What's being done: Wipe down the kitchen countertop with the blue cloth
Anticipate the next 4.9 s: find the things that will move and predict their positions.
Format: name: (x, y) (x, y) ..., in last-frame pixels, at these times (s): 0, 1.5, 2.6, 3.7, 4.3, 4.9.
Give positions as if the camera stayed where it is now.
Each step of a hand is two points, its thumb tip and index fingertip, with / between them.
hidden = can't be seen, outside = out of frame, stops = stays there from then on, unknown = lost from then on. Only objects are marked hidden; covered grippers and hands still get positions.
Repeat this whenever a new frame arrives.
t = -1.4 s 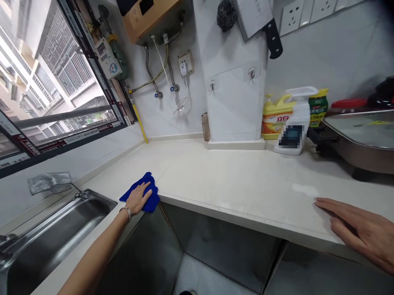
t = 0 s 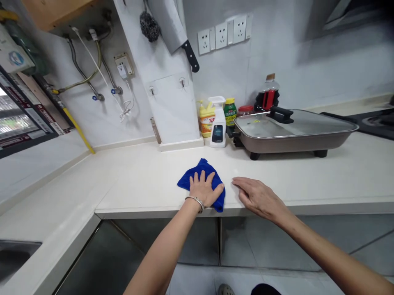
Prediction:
blue cloth: (202, 182) (189, 157) (159, 162) (188, 188) (254, 180) (192, 182)
left hand: (223, 185)/(212, 173) (196, 162)/(193, 155) (165, 164)/(161, 159) (188, 206)/(193, 193) (250, 198)/(252, 187) (189, 194)/(193, 185)
right hand: (242, 191)/(231, 183) (243, 191)/(232, 182) (243, 190)/(233, 182) (241, 187)/(235, 181) (247, 183)/(244, 170) (251, 182)/(247, 172)

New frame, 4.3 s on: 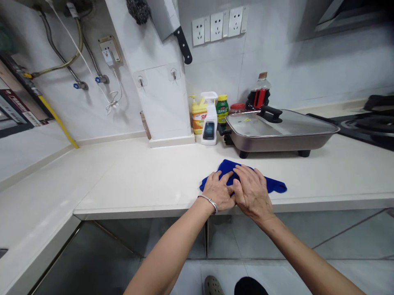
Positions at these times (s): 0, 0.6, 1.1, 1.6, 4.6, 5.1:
blue cloth: (241, 179) (180, 180) (129, 181) (104, 191) (109, 169) (137, 155)
left hand: (237, 197)/(239, 186) (177, 194)/(182, 184) (129, 188)/(132, 179) (105, 200)/(106, 191) (127, 166)/(114, 165) (150, 155)/(143, 152)
right hand: (235, 183)/(232, 169) (239, 181)/(235, 171) (238, 182)/(237, 177) (239, 183)/(240, 183) unknown

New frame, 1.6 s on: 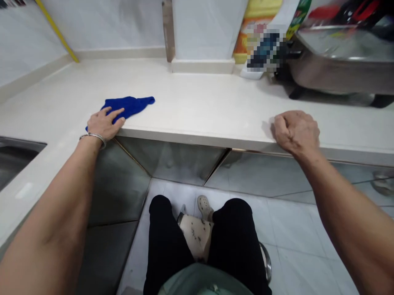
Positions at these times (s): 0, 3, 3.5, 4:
blue cloth: (120, 109) (119, 88) (152, 77) (178, 86)
left hand: (123, 118)/(122, 110) (141, 88)/(124, 85) (168, 79)/(159, 75) (197, 94)/(189, 86)

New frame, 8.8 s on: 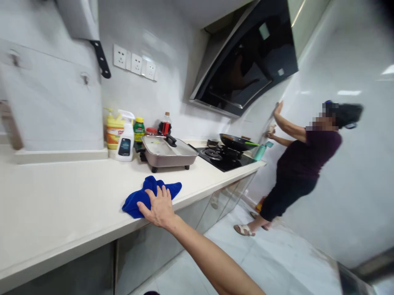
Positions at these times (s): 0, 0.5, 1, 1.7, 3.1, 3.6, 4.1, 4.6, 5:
blue cloth: (150, 195) (157, 203) (188, 184) (129, 176) (27, 182) outside outside outside outside
right hand: (138, 205)/(146, 190) (155, 214)/(155, 198) (179, 187)/(184, 180) (118, 181)/(128, 172) outside/(19, 178) outside outside outside outside

